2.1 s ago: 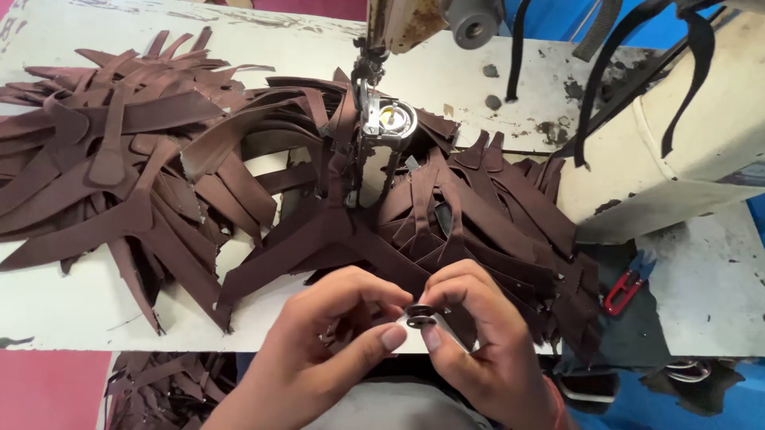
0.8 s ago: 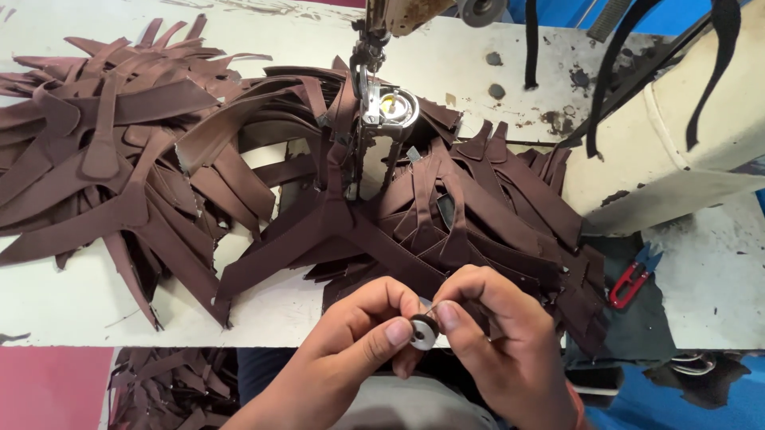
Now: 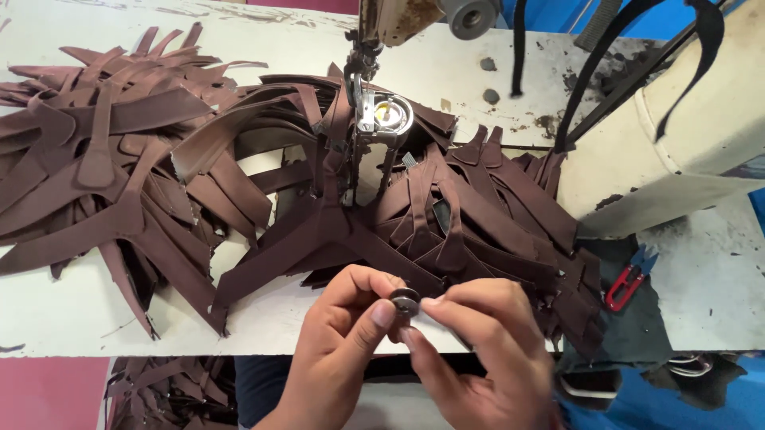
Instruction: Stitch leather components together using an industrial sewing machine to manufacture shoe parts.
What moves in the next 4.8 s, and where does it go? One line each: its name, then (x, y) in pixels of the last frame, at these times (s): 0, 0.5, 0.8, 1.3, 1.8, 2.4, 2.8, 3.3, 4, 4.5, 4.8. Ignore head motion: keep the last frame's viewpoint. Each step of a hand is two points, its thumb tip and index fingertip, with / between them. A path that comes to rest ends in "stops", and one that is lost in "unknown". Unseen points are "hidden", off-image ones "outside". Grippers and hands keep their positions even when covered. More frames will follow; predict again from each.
small metal bobbin with brown thread: (405, 302) (407, 319) (416, 309) (432, 323) (428, 313) (422, 316) (429, 312) (425, 316) (431, 307) stops
left hand: (384, 308)/(395, 295) (389, 303)/(397, 306) (390, 300)/(398, 305) (389, 311)/(390, 309) (388, 306)/(400, 313) (383, 287)/(395, 305) (412, 312)/(415, 302) (408, 311)/(399, 319) (381, 283)/(395, 295) (349, 307)/(364, 312) (375, 302)/(377, 305)
right hand: (408, 329)/(434, 304) (410, 326)/(419, 297) (409, 325)/(431, 290) (432, 343)/(442, 303) (445, 314)/(423, 313) (424, 338)/(422, 295) (422, 331)/(433, 287) (421, 335)/(429, 295) (432, 326)/(434, 288) (432, 322)/(436, 286) (428, 328)/(434, 287)

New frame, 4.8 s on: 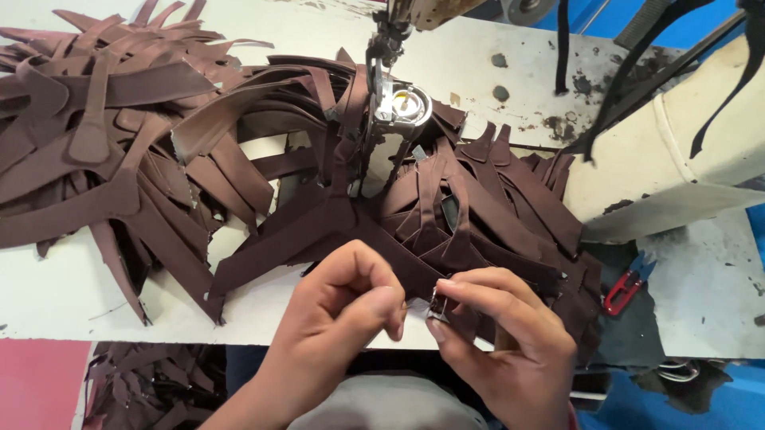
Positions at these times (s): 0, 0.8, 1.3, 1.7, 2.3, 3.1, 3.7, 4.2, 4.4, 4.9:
small metal bobbin with brown thread: (439, 306) (435, 301) (435, 302) (434, 304) (426, 314) (450, 318) (455, 302) (439, 310) stops
left hand: (387, 297)/(387, 300) (420, 327)/(409, 320) (418, 309)/(403, 314) (414, 306)/(419, 293) (421, 320)/(397, 312) (399, 293)/(395, 300) (383, 332)/(379, 334) (434, 314)/(430, 302) (430, 317)/(432, 305) (422, 327)/(406, 313)
right hand: (435, 325)/(445, 284) (435, 316)/(451, 280) (436, 322)/(445, 285) (427, 321)/(449, 286) (422, 333)/(438, 294) (464, 333)/(452, 303) (455, 323)/(466, 288) (433, 325)/(449, 288) (436, 329)/(450, 289) (438, 321)/(458, 288)

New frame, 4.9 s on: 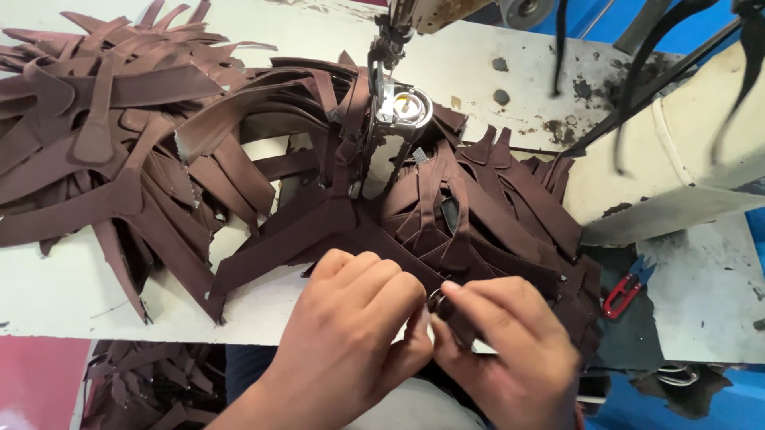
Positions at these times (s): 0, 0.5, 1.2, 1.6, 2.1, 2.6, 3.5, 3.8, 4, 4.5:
small metal bobbin with brown thread: (439, 303) (449, 323) (437, 304) (445, 303) (453, 299) (327, 271) (410, 277) (409, 285) (410, 286) (413, 296)
red thread snips: (625, 290) (625, 290) (625, 290) (625, 290) (625, 290) (555, 272) (475, 328) (467, 322) (468, 324) (454, 320)
left hand: (422, 324)/(406, 310) (382, 277)/(374, 285) (429, 328)/(424, 294) (401, 300)/(390, 295) (379, 264)/(395, 257) (313, 273)/(332, 254) (395, 275)/(409, 257) (392, 282)/(409, 264) (392, 283)/(406, 265) (403, 293)/(414, 265)
right hand: (438, 319)/(457, 286) (461, 336)/(449, 310) (436, 329)/(449, 290) (450, 322)/(460, 286) (452, 318)/(466, 282) (518, 240)/(529, 233) (475, 345)/(484, 298) (464, 333)/(482, 298) (462, 332)/(479, 298) (458, 332)/(472, 297)

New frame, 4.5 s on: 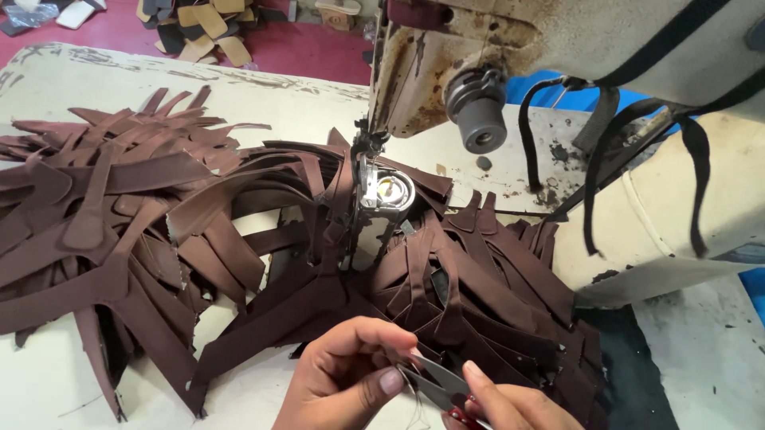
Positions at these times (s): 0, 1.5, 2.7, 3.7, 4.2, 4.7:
small metal bobbin with brown thread: (406, 376) (400, 369) (409, 346) (412, 330) (413, 332) (441, 305)
red thread snips: (452, 397) (442, 391) (599, 352) stops
left hand: (397, 374)/(406, 344) (391, 366)/(397, 321) (391, 343)/(400, 310) (385, 339)/(387, 349) (361, 314)/(367, 330) (356, 318)/(366, 324)
right hand: (457, 408)/(468, 371) (454, 404)/(457, 360) (421, 378)/(427, 328) (416, 347)/(413, 317) (414, 348)/(413, 311) (453, 318)/(444, 286)

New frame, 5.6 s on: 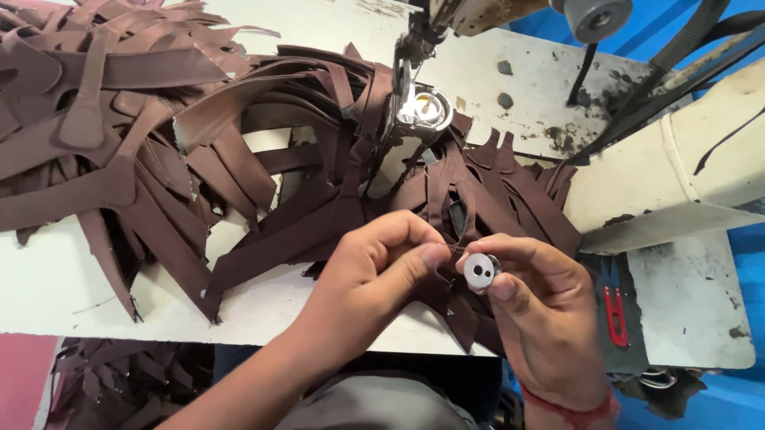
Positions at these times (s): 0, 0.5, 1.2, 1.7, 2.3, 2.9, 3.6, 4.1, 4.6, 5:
small metal bobbin with brown thread: (480, 271) (482, 251) (490, 255) (474, 266) (458, 264) (448, 265) (461, 268) (460, 278) (467, 278) (466, 282)
left hand: (437, 254)/(443, 259) (410, 251)/(418, 259) (306, 174)/(318, 192) (438, 266)/(435, 284) (387, 209)/(391, 225) (441, 276)/(438, 280) (411, 266)/(407, 272) (430, 269)/(428, 276) (454, 266)/(453, 264) (460, 271)/(459, 278)
right hand: (499, 278)/(487, 242) (486, 263)/(485, 237) (493, 269)/(498, 241) (468, 283)/(483, 250) (453, 285)/(465, 253) (447, 285)/(465, 253) (464, 284)/(471, 251) (458, 303)/(471, 264) (465, 295)/(483, 258) (460, 307)/(475, 268)

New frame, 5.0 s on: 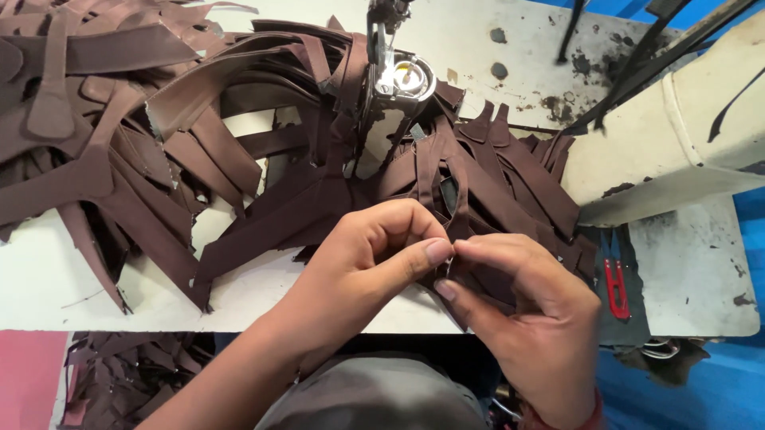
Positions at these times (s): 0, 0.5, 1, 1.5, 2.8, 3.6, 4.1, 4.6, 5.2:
small metal bobbin with brown thread: (449, 263) (464, 269) (475, 248) (456, 253) (459, 246) (632, 203) (527, 224) (445, 234) (403, 209)
left hand: (442, 251)/(443, 258) (399, 208)/(397, 229) (366, 185)/(376, 207) (280, 153)/(298, 174) (376, 211)/(387, 226) outside/(573, 427) (474, 241)/(482, 241) (403, 220)/(412, 223) (370, 195)/(371, 189)
right hand: (446, 288)/(459, 248) (487, 274)/(474, 242) (483, 258)/(482, 229) (453, 274)/(462, 242) (456, 266)/(466, 226) (671, 213)/(630, 196) (555, 232)/(525, 204) (450, 240)/(448, 219) (407, 219)/(410, 202)

